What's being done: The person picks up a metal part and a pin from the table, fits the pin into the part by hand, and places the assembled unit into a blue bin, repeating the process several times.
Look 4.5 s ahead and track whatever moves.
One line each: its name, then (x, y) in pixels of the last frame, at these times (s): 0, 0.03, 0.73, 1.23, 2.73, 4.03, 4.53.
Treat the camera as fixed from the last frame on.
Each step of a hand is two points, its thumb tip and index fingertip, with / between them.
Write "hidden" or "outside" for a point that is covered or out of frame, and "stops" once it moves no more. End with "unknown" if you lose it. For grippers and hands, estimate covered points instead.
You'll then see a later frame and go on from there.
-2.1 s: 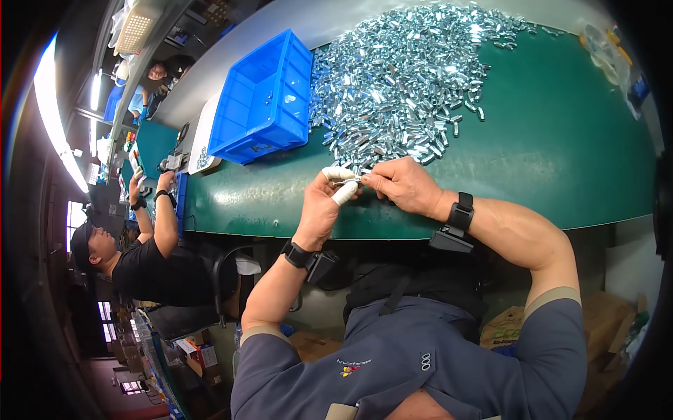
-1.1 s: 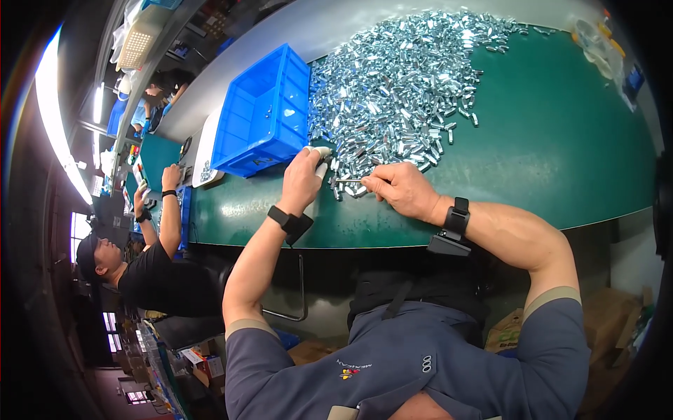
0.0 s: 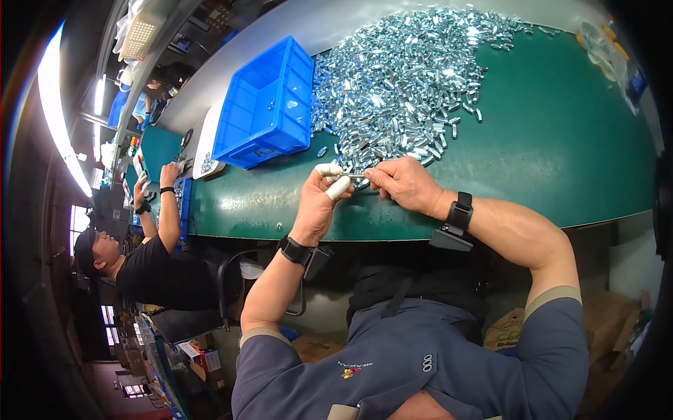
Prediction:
thin steel pin: (356, 175) (357, 176) (356, 161) (357, 167) stops
left hand: (345, 179)/(339, 170) (345, 180)/(340, 171) (302, 144)/(294, 139) (317, 146)/(313, 137) (267, 121)/(262, 112) (334, 173)/(331, 164) (338, 176)/(335, 167)

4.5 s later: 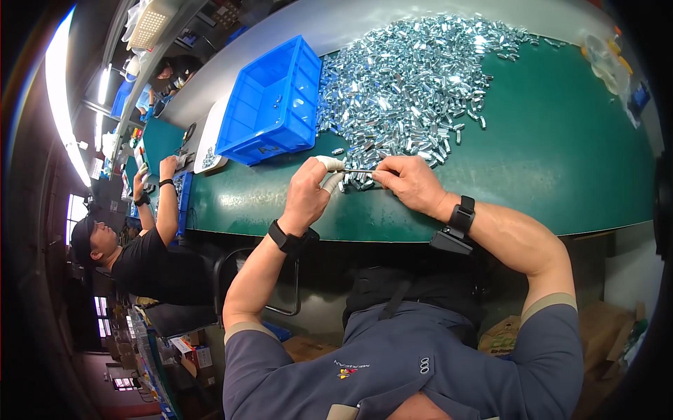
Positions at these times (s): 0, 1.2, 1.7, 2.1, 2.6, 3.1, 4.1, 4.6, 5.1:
thin steel pin: (359, 170) (374, 167) (369, 165) (364, 162) (365, 161) (363, 163) (361, 163) (358, 173) (362, 174)
small silver metal sleeve: (342, 171) (281, 119) hidden hidden hidden hidden hidden hidden hidden
small silver metal sleeve: hidden hidden hidden hidden hidden hidden (336, 169) (342, 175) (348, 178)
left hand: (341, 176)/(339, 167) (283, 128)/(278, 119) (342, 154)/(343, 145) (341, 152)/(342, 146) (343, 161)/(343, 153) (350, 165)/(348, 154) (332, 172)/(331, 165) (343, 180)/(340, 172) (347, 185)/(344, 177)
right hand: (374, 173)/(381, 181) (384, 161)/(387, 177) (380, 164)/(385, 178) (379, 162)/(384, 176) (380, 159)/(383, 174) (376, 164)/(382, 184) (376, 160)/(382, 180) (373, 168)/(381, 180) (376, 166)/(381, 175)

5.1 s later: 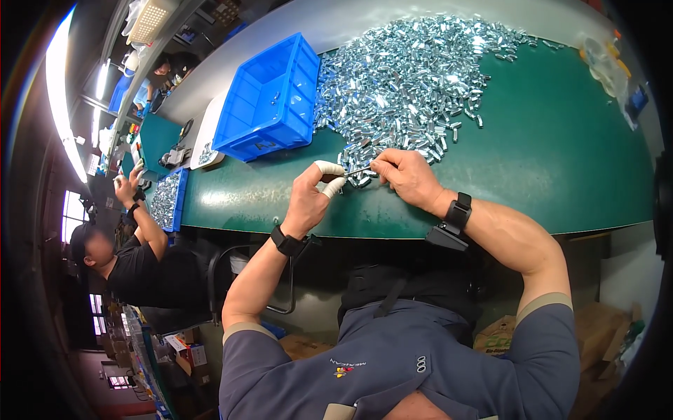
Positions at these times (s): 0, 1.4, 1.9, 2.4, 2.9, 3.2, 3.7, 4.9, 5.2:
thin steel pin: (359, 170) (360, 167) (356, 169) (354, 178) (363, 186) (370, 187) (384, 179) (374, 173) (359, 176)
small silver metal sleeve: hidden hidden (324, 181) (342, 180) (357, 188) (366, 189) (367, 184) hidden hidden
left hand: (343, 181)/(341, 173) (299, 177)/(311, 168) (324, 189)/(325, 175) (341, 182)/(337, 174) (358, 192)/(358, 184) (365, 192)/(365, 185) (366, 189)/(365, 183) (339, 181)/(337, 173) (335, 191)/(334, 181)
right hand: (373, 163)/(378, 172) (371, 160)/(377, 177) (370, 161)/(376, 178) (366, 172)/(379, 188) (368, 180)/(376, 189) (371, 186)/(381, 194) (394, 174)/(397, 180) (388, 167)/(391, 176) (371, 171)/(375, 177)

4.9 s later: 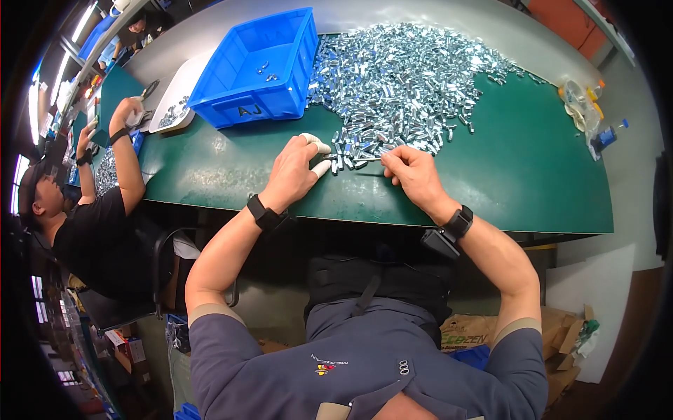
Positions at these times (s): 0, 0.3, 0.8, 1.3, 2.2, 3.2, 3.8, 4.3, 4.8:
thin steel pin: (367, 159) (352, 159) (347, 174) (358, 190) (363, 194) (351, 170) (350, 173) (344, 182) (342, 179)
small silver metal sleeve: (329, 156) (328, 164) (332, 176) (345, 191) (353, 193) (335, 174) (338, 177) (335, 183) (333, 182)
left hand: (325, 163)/(325, 153) (321, 172)/(321, 161) (329, 182)/(331, 171) (337, 195)/(338, 181) (347, 202)/(348, 185) (333, 184)/(334, 167) (332, 187)/(338, 165) (334, 190)/(338, 170) (332, 191)/(331, 173)
right hand: (383, 154)/(383, 164) (367, 155)/(367, 163) (361, 174)/(367, 179) (357, 195)/(365, 188) (367, 197)/(373, 200) (367, 166)/(373, 179) (362, 171)/(365, 172) (350, 185)/(360, 187) (347, 187)/(357, 189)

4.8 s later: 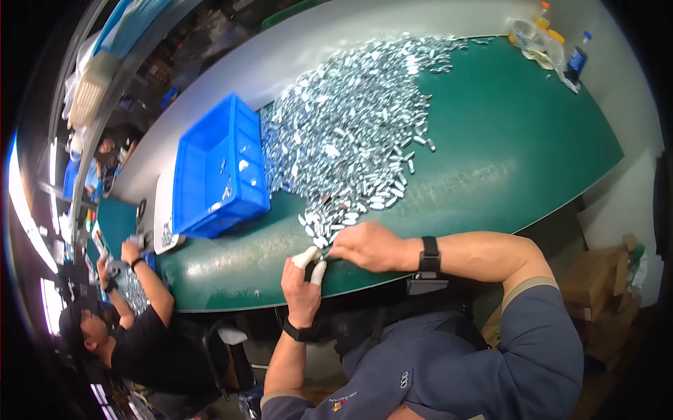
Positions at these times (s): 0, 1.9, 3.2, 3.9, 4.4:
thin steel pin: (326, 251) (325, 238) (332, 238) (325, 239) (321, 217)
small silver metal sleeve: hidden hidden (324, 243) (313, 242) (232, 188)
left hand: (323, 262)/(314, 249) (233, 192)/(228, 186) (323, 250)/(319, 240) (316, 246)/(311, 236) (237, 197)/(228, 193)
right hand: (333, 257)/(344, 253) (340, 229)/(348, 237) (338, 230)/(352, 235) (337, 236)/(345, 241) (341, 214)/(344, 227)

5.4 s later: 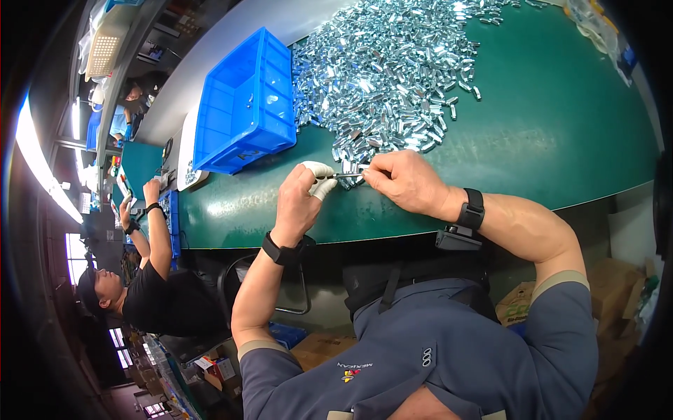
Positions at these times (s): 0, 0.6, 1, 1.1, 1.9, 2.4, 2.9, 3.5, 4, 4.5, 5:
thin steel pin: (349, 175) (358, 185) (355, 185) (347, 179) (351, 174) (350, 152) (352, 160) (352, 170) (357, 182) (346, 168) (348, 163)
small silver metal sleeve: (332, 176) (351, 186) (349, 186) (335, 181) (342, 176) hidden hidden hidden hidden hidden hidden
small silver metal sleeve: hidden hidden hidden hidden hidden hidden (330, 170) (337, 172) (352, 183) (245, 123) hidden
left hand: (333, 183)/(330, 173) (350, 191)/(348, 181) (345, 192)/(345, 183) (333, 185)/(331, 175) (337, 181)/(337, 167) (267, 129)/(263, 116) (326, 176)/(326, 165) (338, 178)/(334, 169) (350, 186)/(347, 176) (248, 131)/(240, 124) (332, 159)/(333, 145)
right hand: (366, 173)/(381, 181) (364, 187)/(376, 190) (362, 185)/(375, 189) (361, 180)/(375, 187) (364, 169)/(370, 181) (371, 148)/(371, 161) (369, 156)/(372, 168) (367, 167)/(379, 179) (363, 178)/(376, 184) (366, 164)/(372, 176) (366, 160)/(371, 172)

